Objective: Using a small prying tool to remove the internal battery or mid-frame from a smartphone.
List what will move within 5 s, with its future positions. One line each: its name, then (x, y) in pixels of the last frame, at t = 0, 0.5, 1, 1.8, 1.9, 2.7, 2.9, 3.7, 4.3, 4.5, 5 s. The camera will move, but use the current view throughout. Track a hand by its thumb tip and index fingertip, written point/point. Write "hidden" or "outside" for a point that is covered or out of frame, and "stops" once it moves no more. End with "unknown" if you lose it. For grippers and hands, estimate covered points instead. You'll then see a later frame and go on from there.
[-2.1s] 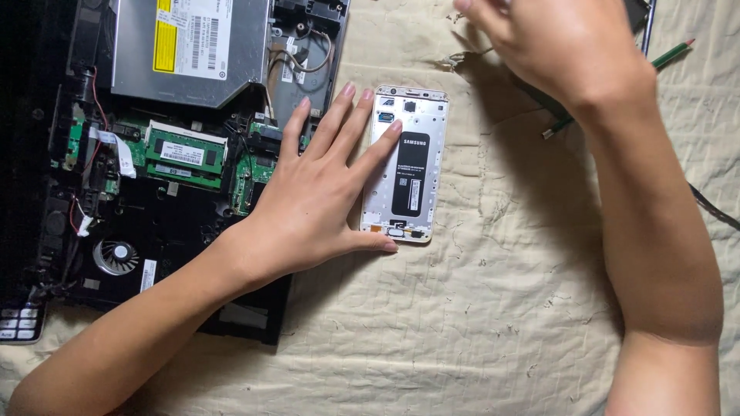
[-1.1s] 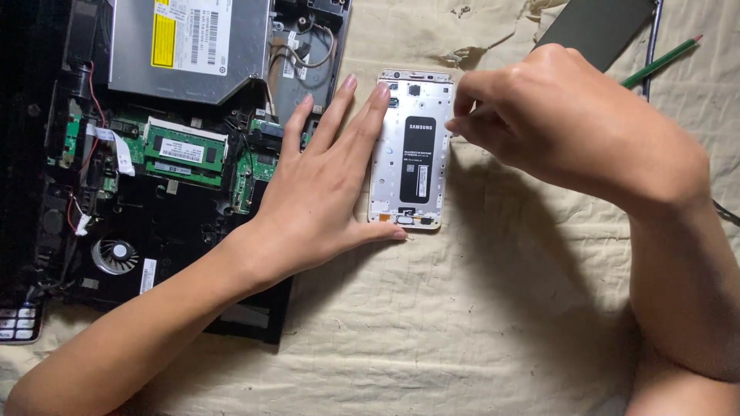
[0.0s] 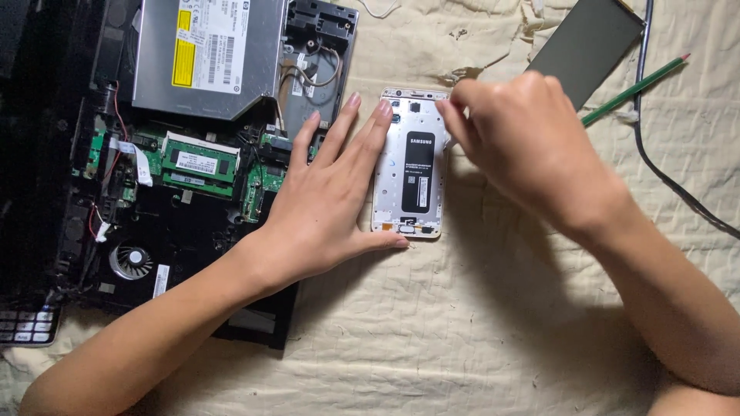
right hand: (445, 103)/(475, 133) (442, 127)/(456, 135) (456, 140)/(459, 124) (446, 134)/(428, 103) (449, 143)/(425, 101) (445, 133)/(458, 117) (457, 142)/(442, 114) (456, 136)/(452, 103) (445, 142)/(459, 120) (457, 142)/(450, 120) (452, 144)/(472, 136)

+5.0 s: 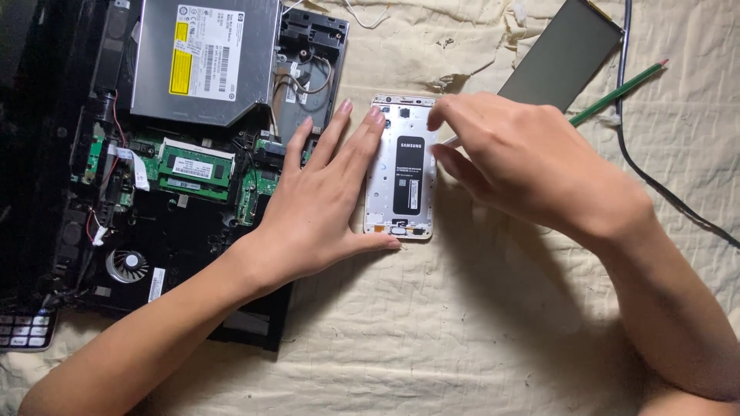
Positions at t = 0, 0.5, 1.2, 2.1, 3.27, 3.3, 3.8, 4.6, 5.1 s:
white precision screwdriver: (453, 142) (457, 137) (453, 134) hidden hidden hidden hidden (434, 156) (415, 163)
right hand: (438, 147)/(456, 139) (444, 145)/(449, 131) (444, 146)/(440, 126) (442, 154)/(461, 146) (443, 139)/(441, 141) (445, 137)/(443, 139) unknown

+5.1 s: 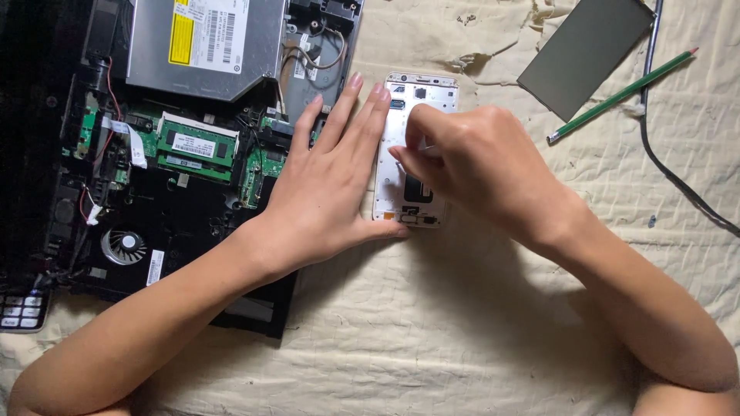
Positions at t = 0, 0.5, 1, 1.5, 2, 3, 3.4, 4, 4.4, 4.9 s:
white precision screwdriver: (429, 149) hidden hidden hidden hidden hidden hidden (473, 78) hidden hidden
right hand: (399, 147)/(427, 150) (401, 144)/(397, 117) (395, 143)/(370, 103) (418, 178)/(387, 157) (398, 160)/(390, 145) (406, 161)/(387, 127) (413, 159)/(389, 131) (435, 101)/(451, 106) (408, 164)/(424, 159) (441, 118)/(436, 113)

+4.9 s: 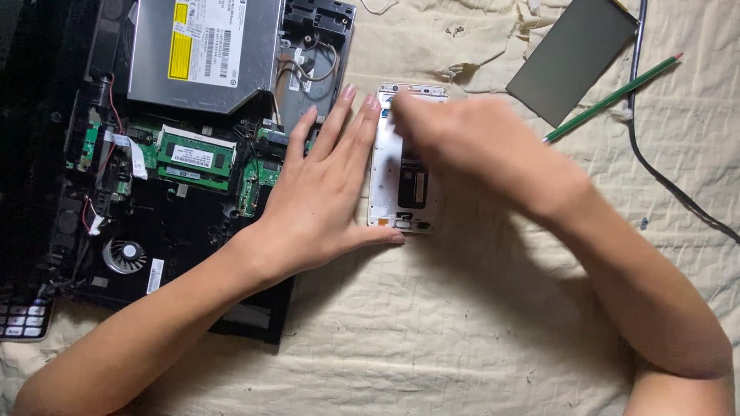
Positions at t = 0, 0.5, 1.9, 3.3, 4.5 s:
right hand: (431, 127)/(426, 122) (535, 39)/(536, 44) (448, 172)/(462, 172) (439, 165)/(438, 146) (446, 165)/(449, 146)

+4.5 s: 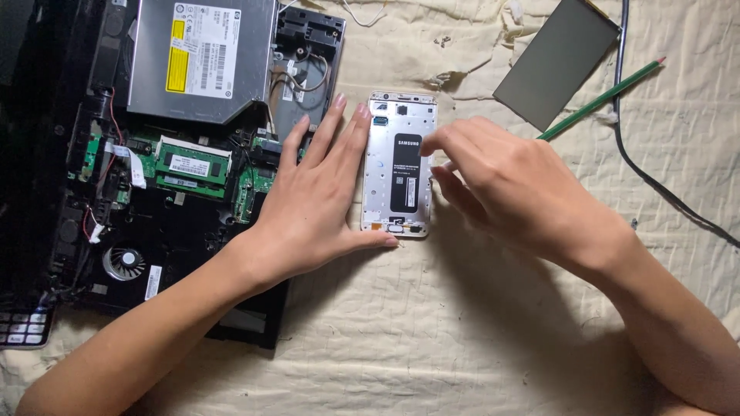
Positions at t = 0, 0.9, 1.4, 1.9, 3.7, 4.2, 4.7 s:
white precision screwdriver: (449, 168) (454, 169) (448, 170) (495, 134) hidden hidden hidden
right hand: (434, 171)/(437, 152) (433, 171)/(436, 152) (439, 179)/(433, 154) (455, 151)/(468, 155) unknown

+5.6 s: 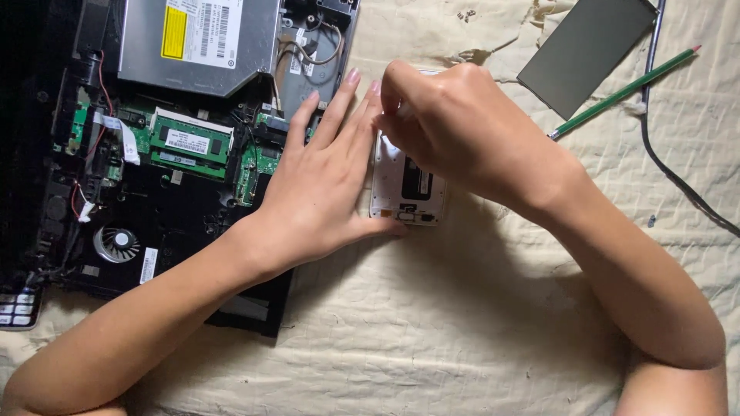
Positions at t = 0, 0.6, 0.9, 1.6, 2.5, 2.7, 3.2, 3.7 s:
right hand: (383, 111)/(409, 110) (356, 111)/(366, 105) (354, 115)/(372, 103) (375, 116)/(379, 95) (374, 111)/(383, 95) (377, 111)/(373, 98) (372, 106)/(388, 97) (377, 115)/(383, 94)

